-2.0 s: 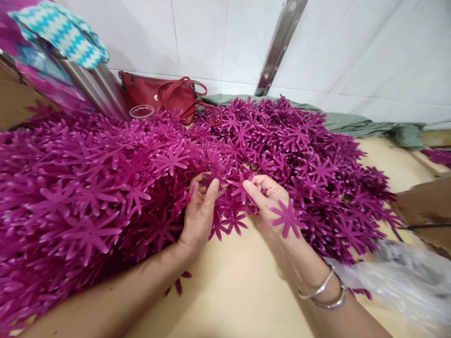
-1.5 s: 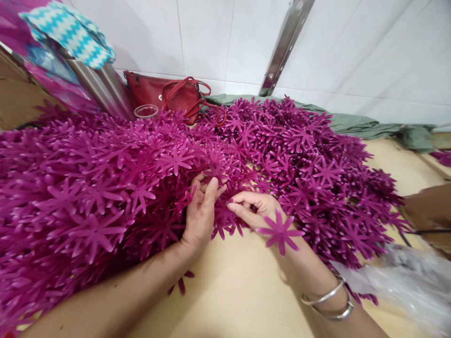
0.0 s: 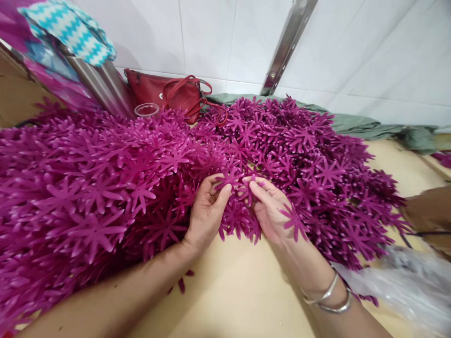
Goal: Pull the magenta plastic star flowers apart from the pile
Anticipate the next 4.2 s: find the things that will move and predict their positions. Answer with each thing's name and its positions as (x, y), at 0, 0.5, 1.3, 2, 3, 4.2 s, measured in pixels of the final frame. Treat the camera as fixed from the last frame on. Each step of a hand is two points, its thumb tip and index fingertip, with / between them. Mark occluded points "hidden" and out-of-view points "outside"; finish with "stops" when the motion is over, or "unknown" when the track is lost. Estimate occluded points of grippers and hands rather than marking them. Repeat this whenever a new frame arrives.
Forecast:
magenta plastic star flower: (295, 221) (290, 223) (293, 224) hidden (291, 230) (290, 238)
stack of magenta star flowers: (231, 181) (226, 176) (220, 179) (222, 174) (217, 174) (240, 190)
left hand: (232, 184)/(225, 179) (228, 181)/(220, 176) (225, 182)/(213, 173) (214, 184)/(215, 170) (212, 179)/(212, 170) (246, 192)/(241, 187)
right hand: (252, 178)/(247, 185) (248, 182)/(253, 195) (255, 179)/(257, 184) unknown

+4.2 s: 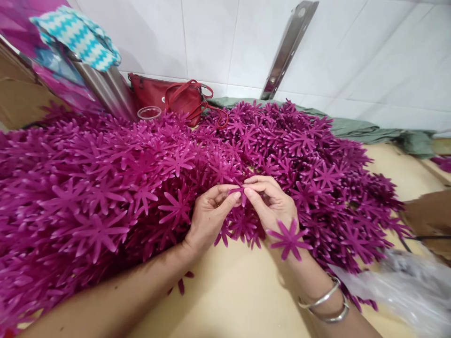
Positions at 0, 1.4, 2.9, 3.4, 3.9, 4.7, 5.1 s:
magenta plastic star flower: (289, 240) (297, 236) (289, 238) (285, 250) (289, 245) (307, 228) (304, 231)
stack of magenta star flowers: (240, 192) (227, 184) (224, 178) (237, 188) (238, 190) (226, 178) (226, 179)
left hand: (246, 194)/(241, 190) (231, 186)/(227, 187) (227, 181)/(217, 176) (241, 190)/(232, 191) (243, 192)/(238, 196) (222, 180)/(219, 185) (222, 180)/(219, 183)
right hand: (247, 188)/(244, 191) (257, 182)/(254, 182) (244, 190)/(243, 184) (241, 193)/(243, 185) (244, 189)/(244, 193) (275, 171)/(259, 177) (256, 180)/(257, 188)

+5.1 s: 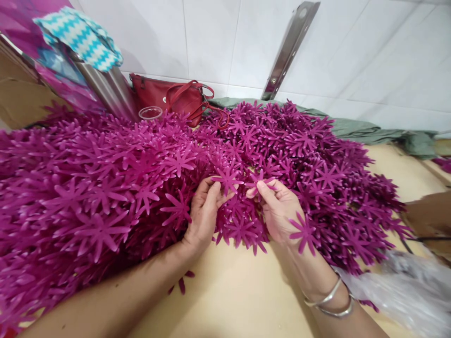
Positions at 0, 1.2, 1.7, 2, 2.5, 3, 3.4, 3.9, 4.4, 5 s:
magenta plastic star flower: (305, 232) (262, 272) stops
stack of magenta star flowers: (227, 179) (240, 194) (241, 191) (239, 187) (231, 181) (230, 180) (233, 185) (240, 192) stops
left hand: (223, 180)/(220, 183) (241, 190)/(235, 194) (243, 193)/(236, 194) (237, 188)/(230, 191) (226, 179)/(220, 187) (223, 178)/(220, 180) (232, 182)/(224, 180) (240, 188)/(235, 190) stops
right hand: (257, 180)/(258, 188) (245, 191)/(242, 193) (246, 189)/(243, 192) (253, 184)/(253, 189) (272, 174)/(268, 177) (253, 184)/(255, 170) (250, 183)/(253, 174) (246, 190)/(242, 191) (245, 189)/(243, 190) (249, 187)/(247, 193)

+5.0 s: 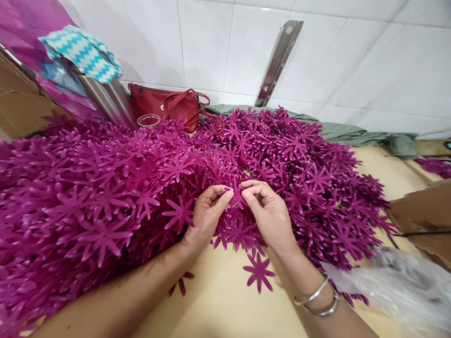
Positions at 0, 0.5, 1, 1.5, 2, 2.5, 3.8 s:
stack of magenta star flowers: (236, 192) (237, 194) (233, 191) (232, 189) (238, 191) (230, 184) (233, 195)
left hand: (236, 192)/(231, 193) (239, 195)/(232, 197) (228, 187)/(220, 188) (231, 191)/(218, 184) (234, 192)/(225, 185) (228, 188)/(217, 181) (238, 193)/(233, 197)
right hand: (244, 191)/(243, 196) (240, 193)/(240, 196) (266, 179)/(270, 184) (242, 192)/(246, 186) (247, 189)/(249, 192) (272, 174)/(256, 179) (240, 195)/(236, 192)

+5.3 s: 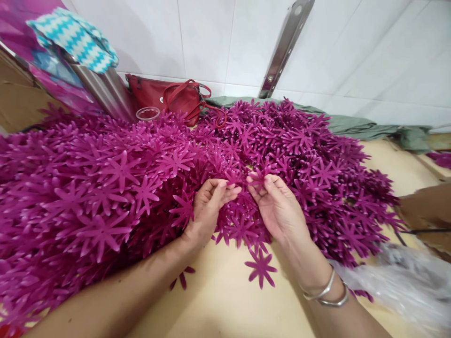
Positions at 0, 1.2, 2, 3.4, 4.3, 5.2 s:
stack of magenta star flowers: (231, 180) (229, 180) (240, 190) (234, 187) hidden hidden
left hand: (231, 181)/(227, 186) (224, 179)/(220, 186) (236, 189)/(226, 191) (232, 189)/(232, 185) (279, 253)/(283, 219) (218, 195)/(232, 183)
right hand: (262, 177)/(265, 181) (261, 175)/(264, 193) (257, 179)/(265, 183) (261, 180)/(262, 172) (253, 197)/(245, 184) (258, 196)/(250, 180)

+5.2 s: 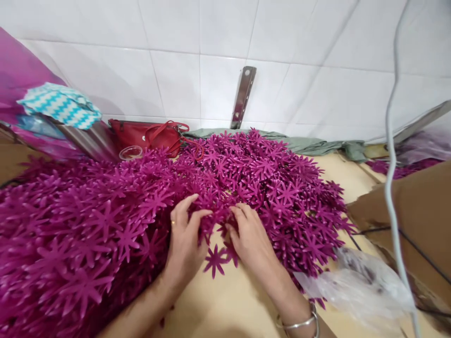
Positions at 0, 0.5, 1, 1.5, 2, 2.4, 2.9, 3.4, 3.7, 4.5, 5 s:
magenta plastic star flower: hidden hidden hidden hidden (240, 212) (226, 212) hidden hidden hidden hidden hidden
small bunch of magenta star flowers: hidden hidden hidden hidden (210, 218) (207, 215) (210, 211) (199, 211) hidden hidden hidden
left hand: (199, 228)/(210, 216) (185, 260)/(222, 234) (266, 260)/(260, 223) (182, 208)/(183, 200) (187, 207)/(188, 203) (202, 213)/(198, 211) (204, 217)/(196, 209) (201, 212)/(195, 202) (206, 212)/(206, 206) (188, 214)/(187, 201) (190, 206)/(189, 194)
right hand: (235, 223)/(227, 208) (200, 257)/(192, 230) (240, 214)/(231, 206) (242, 223)/(232, 210) (241, 216)/(237, 206) (221, 212)/(222, 203) (221, 219)/(216, 217) (214, 218)/(203, 213) (161, 174)/(150, 169) (114, 150)/(126, 160) (195, 219)/(188, 210)

